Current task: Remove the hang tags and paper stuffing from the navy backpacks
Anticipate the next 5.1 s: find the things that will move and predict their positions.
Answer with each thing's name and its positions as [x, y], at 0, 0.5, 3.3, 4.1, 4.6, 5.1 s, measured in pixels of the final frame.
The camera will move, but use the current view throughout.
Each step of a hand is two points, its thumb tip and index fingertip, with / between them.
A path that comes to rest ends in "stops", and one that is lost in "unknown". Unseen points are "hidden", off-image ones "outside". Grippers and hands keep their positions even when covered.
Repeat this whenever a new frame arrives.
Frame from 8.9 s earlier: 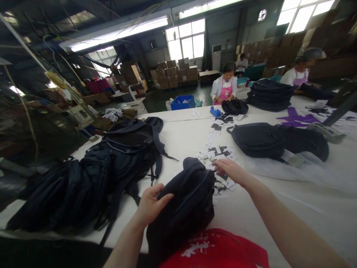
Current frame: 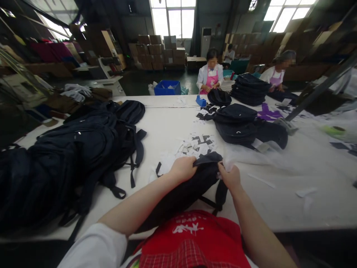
navy backpack: [187, 190] [190, 190] [184, 182] [147, 176] [134, 192] [137, 198]
left hand: [197, 168]/[194, 167] [194, 166]/[195, 172] [161, 168]/[167, 168] [105, 179]/[112, 174] [141, 175]/[136, 181] [93, 186]/[94, 203]
right hand: [220, 164]/[219, 165] [223, 172]/[221, 164] unknown

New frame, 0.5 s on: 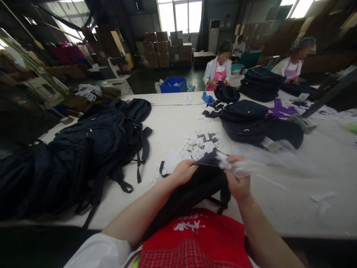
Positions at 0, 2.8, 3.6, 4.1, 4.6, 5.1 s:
navy backpack: [192, 188] [185, 180] [146, 174] [129, 194] [132, 199] [169, 185]
left hand: [197, 164]/[198, 170] [164, 165]/[169, 165] [111, 173]/[118, 170] [143, 171]/[139, 177] [99, 180]/[100, 196] [117, 187]/[118, 196]

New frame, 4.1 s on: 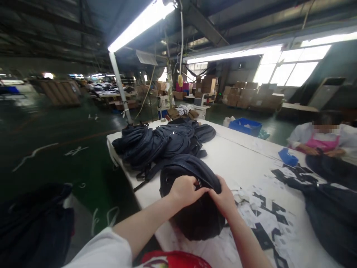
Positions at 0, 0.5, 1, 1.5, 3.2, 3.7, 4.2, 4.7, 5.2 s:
navy backpack: [192, 197] [203, 205] [228, 230] hidden hidden hidden hidden outside outside
navy backpack: [142, 145] [142, 145] [142, 145] [142, 145] [144, 137] [145, 134] [158, 154] [217, 203] [233, 192]
left hand: [206, 188]/[198, 190] [179, 172]/[173, 182] [172, 183]/[169, 190] [171, 177]/[170, 184] [146, 157]/[139, 152] [142, 142]/[142, 145] [166, 132]/[164, 138] [215, 176]/[214, 183] [219, 236]/[214, 224]
right hand: [210, 188]/[214, 176] [215, 201]/[220, 191] [253, 235]/[257, 228] unknown

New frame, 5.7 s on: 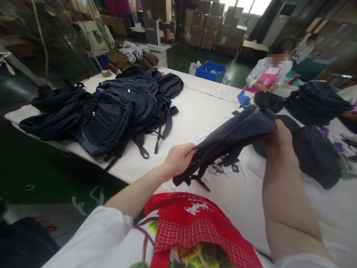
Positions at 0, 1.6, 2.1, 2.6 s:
navy backpack: [231, 141] [238, 177] [237, 176] [233, 182]
left hand: [196, 153]/[196, 158] [222, 174]/[219, 175] unknown

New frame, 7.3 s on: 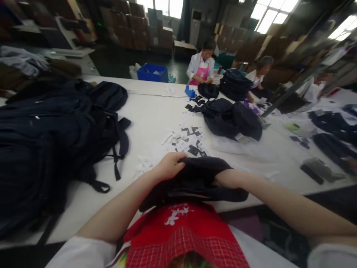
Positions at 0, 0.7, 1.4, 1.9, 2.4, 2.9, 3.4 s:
navy backpack: [195, 181] [186, 172] [185, 170] [190, 164] [198, 170] [201, 171] [198, 175]
left hand: [182, 163]/[188, 165] [165, 159]/[169, 159] [126, 180]/[126, 177] [157, 184]/[157, 179] [183, 177]/[181, 173] unknown
right hand: [210, 180]/[215, 182] [233, 172]/[230, 151] [215, 168]/[217, 146] [227, 153]/[227, 141] [187, 177]/[188, 175] [193, 182]/[196, 179] [213, 172]/[210, 174]

